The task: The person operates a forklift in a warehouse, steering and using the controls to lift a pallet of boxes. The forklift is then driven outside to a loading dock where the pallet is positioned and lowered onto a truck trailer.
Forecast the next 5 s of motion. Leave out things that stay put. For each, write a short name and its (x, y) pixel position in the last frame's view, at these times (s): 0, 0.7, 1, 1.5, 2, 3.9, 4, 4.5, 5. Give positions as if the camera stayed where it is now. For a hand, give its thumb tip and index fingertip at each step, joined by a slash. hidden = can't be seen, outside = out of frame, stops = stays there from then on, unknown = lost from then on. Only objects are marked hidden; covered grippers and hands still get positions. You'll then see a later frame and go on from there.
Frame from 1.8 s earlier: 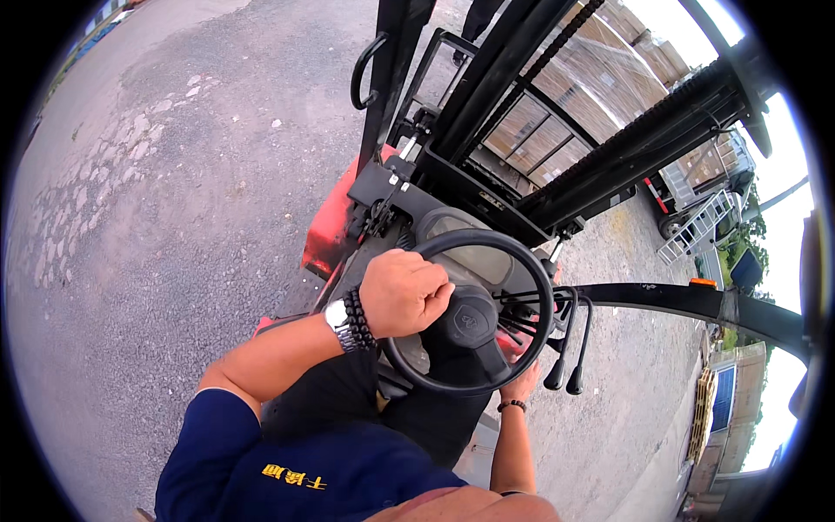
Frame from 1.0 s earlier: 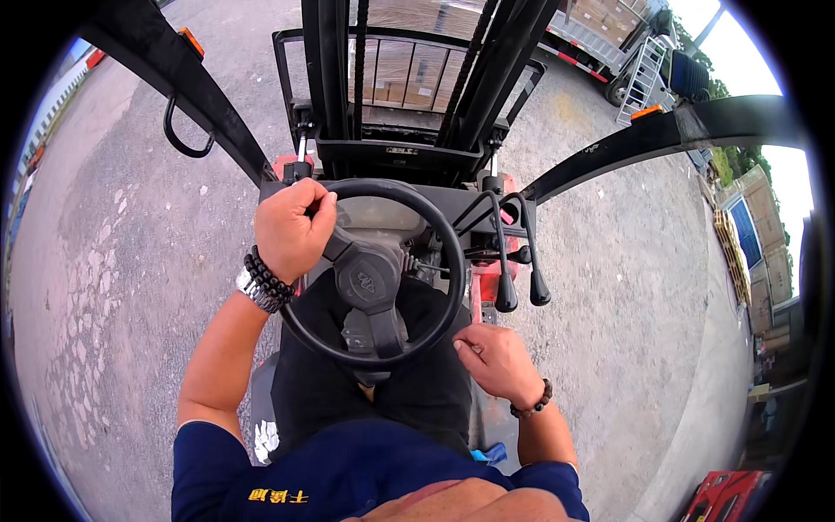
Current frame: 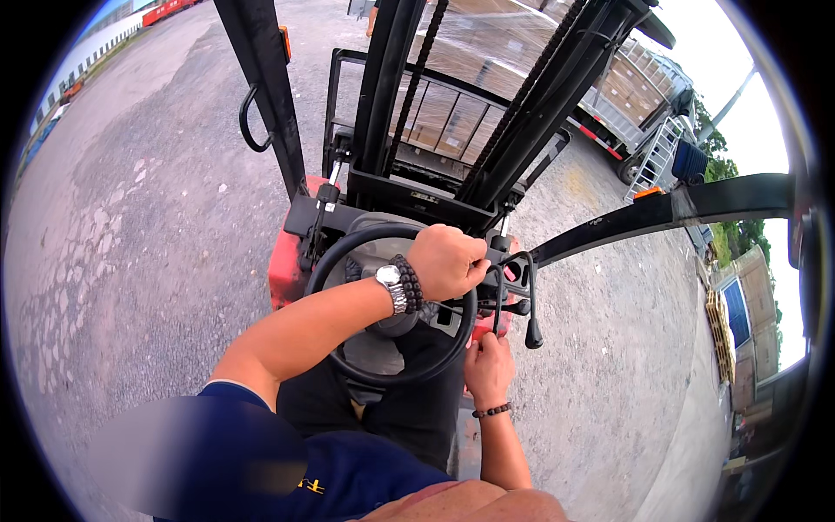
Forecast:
black steering wheel: (390, 305) (384, 306) (382, 308) (374, 316) (364, 320) (389, 299) (388, 301) (386, 298) (376, 300)
black lift control lever: (497, 317) (497, 316) (496, 316) (494, 318) (490, 321) hidden hidden hidden (479, 315)
left hand: (484, 263)/(470, 263) (482, 266)/(465, 266) (481, 267)/(464, 268) (461, 261)/(444, 263) (444, 259)/(427, 262) (459, 352)/(458, 349) (458, 355)/(454, 352) (468, 306)/(462, 303) (444, 268)/(436, 265)
right hand: (475, 342)/(482, 347) (473, 338)/(480, 346) (474, 338)/(478, 343) (469, 344)/(475, 349) (465, 347)/(470, 356) (447, 334)/(456, 332) (445, 334)/(454, 330) (453, 339)/(462, 346) (457, 329)/(464, 341)

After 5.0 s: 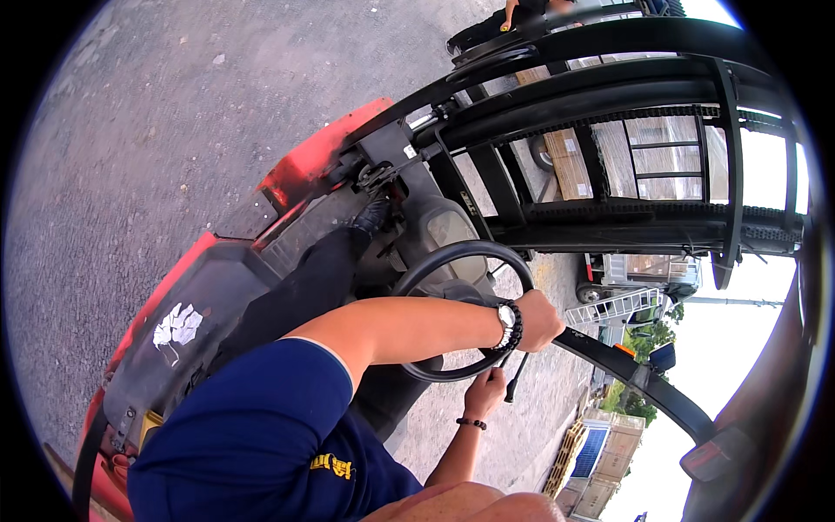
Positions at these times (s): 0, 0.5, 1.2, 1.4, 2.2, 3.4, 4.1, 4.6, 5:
black lift control lever: (500, 361) (493, 365) (496, 368) (498, 366) (506, 358) (515, 351) (513, 356) (508, 365) (509, 358)
left hand: (541, 335)/(538, 329) (537, 337)/(533, 331) (529, 352)/(525, 346) (504, 381)/(500, 375) (543, 323)/(537, 317) (544, 313)/(535, 308) (505, 287)/(489, 280) (493, 295)/(480, 291) (451, 347)/(437, 343)

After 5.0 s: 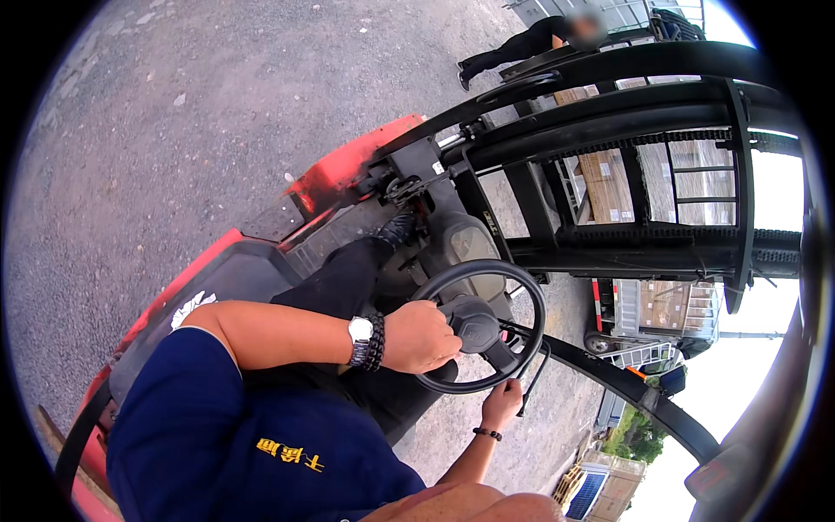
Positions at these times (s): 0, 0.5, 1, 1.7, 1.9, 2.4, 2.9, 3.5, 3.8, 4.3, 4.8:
black steering wheel: (472, 325) (464, 335) (466, 333) (491, 346) (535, 347) (510, 325) (513, 319) (539, 372) (531, 361) (494, 338) (500, 336)
black lift control lever: (514, 377) (510, 384) (515, 378) (524, 385) (536, 384) (540, 377) stops
left hand: (450, 357)/(437, 352) (432, 383)/(422, 376) (439, 378)/(425, 371) (529, 306)/(515, 297) (588, 306)/(587, 297) (573, 285)/(574, 283) (582, 295)/(576, 293) (591, 339)/(589, 337) (591, 348)/(591, 346) (577, 351)/(572, 345) (573, 306)/(567, 302)
right hand: (505, 379)/(502, 386) (497, 387)/(495, 395) (502, 385)/(500, 391) (513, 384)/(511, 389) (521, 403)/(539, 399) (411, 488)/(418, 495) (417, 494)/(423, 498) (408, 484)/(414, 489) (463, 458)/(469, 458) (518, 396)/(532, 393) (528, 388)/(532, 384)

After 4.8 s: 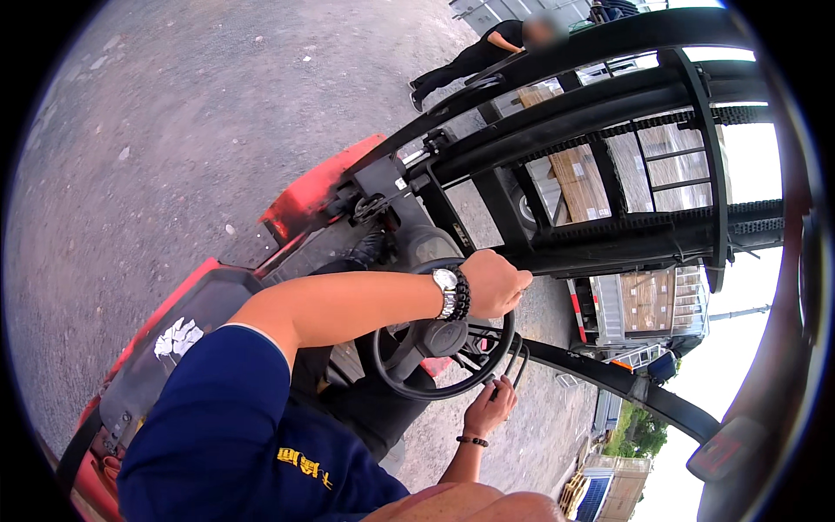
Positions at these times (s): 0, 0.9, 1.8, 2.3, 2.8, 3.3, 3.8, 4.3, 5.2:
black lift control lever: (504, 375) (503, 374) (501, 375) (504, 371) (491, 380) (503, 369) (505, 371) (522, 363) (523, 351)
left hand: (516, 293)/(507, 289) (460, 296)/(455, 295) (421, 407)/(419, 402) (428, 406)/(427, 401) (457, 408)/(462, 402) (469, 405)/(488, 387) (462, 413)/(466, 406) (443, 418)/(446, 412) (409, 376)/(406, 372)
right hand: (491, 385)/(495, 381) (493, 384)/(493, 382) (490, 385)/(490, 383) (496, 382)/(496, 380) (471, 393)/(477, 391) (490, 381)/(495, 377) (495, 383)/(495, 383) (521, 371)/(519, 371) (525, 364)/(527, 361)

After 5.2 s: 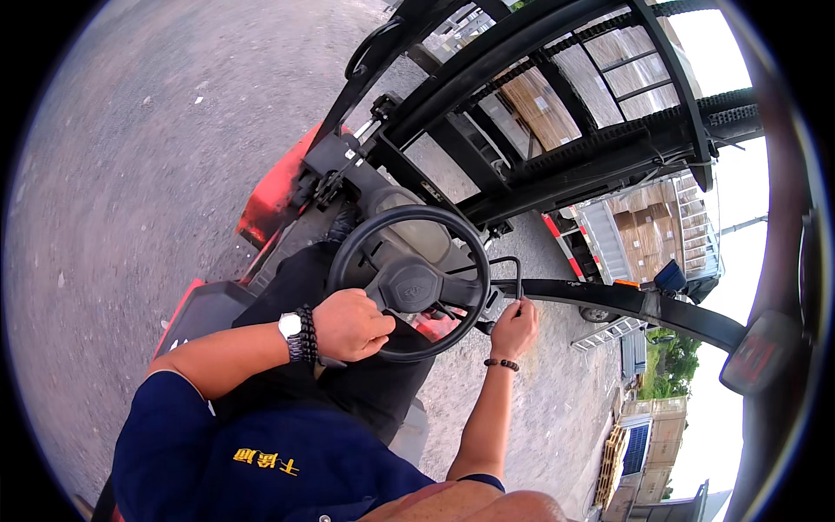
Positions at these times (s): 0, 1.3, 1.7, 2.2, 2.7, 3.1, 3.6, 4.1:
black lift control lever: (518, 292) (518, 293) (516, 296) (518, 299) (521, 292) (517, 275) (519, 313) (517, 296)
left hand: (383, 340)/(377, 336) (383, 291)/(380, 286) (448, 249)/(441, 243) (478, 373)/(476, 364) (503, 333)/(501, 324) (510, 312)/(506, 303) (510, 305)/(506, 294) (501, 257)/(492, 253)

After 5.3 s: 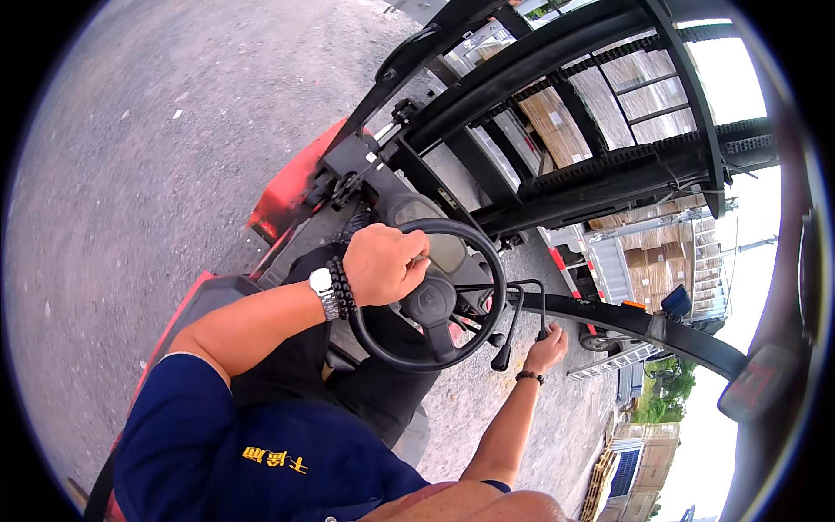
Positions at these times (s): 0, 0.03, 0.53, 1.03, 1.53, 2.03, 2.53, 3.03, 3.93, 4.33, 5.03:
black steering wheel: (427, 296) (427, 294) (434, 289) (440, 284) (443, 281) (446, 276) (442, 287) (446, 284) stops
black lift control lever: (509, 339) (509, 339) (509, 339) (509, 339) (509, 339) (509, 339) (509, 339) (509, 339) (509, 339) (509, 339) (514, 320)
left hand: (421, 261)/(417, 255) (421, 261)/(418, 255) (424, 262)/(419, 257) (420, 264)/(415, 258) (414, 272)/(410, 270) (414, 277)/(411, 272) (409, 291)/(406, 288) stops
right hand: (558, 328)/(549, 323) (559, 327)/(549, 323) (560, 328)/(552, 322) (552, 338)/(546, 332) (552, 336)/(546, 330) (552, 334)/(547, 328) (549, 340)/(544, 334) (551, 337)/(547, 331) (551, 339)/(547, 333) (550, 338)/(545, 333) (513, 334)/(514, 329)

